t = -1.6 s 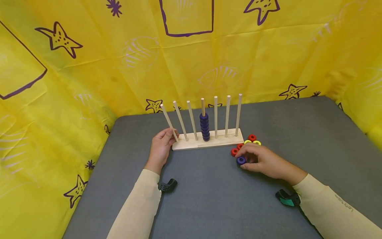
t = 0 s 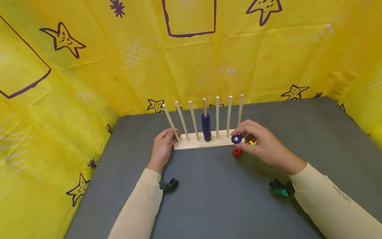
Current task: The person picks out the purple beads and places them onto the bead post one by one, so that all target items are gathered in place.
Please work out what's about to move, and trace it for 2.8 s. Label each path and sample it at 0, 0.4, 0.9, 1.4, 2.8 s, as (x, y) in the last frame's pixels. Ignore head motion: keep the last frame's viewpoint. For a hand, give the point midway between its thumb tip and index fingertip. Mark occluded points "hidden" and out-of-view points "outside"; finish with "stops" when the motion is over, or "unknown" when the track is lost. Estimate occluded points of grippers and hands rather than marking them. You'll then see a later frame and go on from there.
purple ring bead: (236, 139) (233, 129) (225, 120) (218, 113) (204, 99)
right hand: (234, 141) (229, 132) (221, 123) (213, 116) (199, 102)

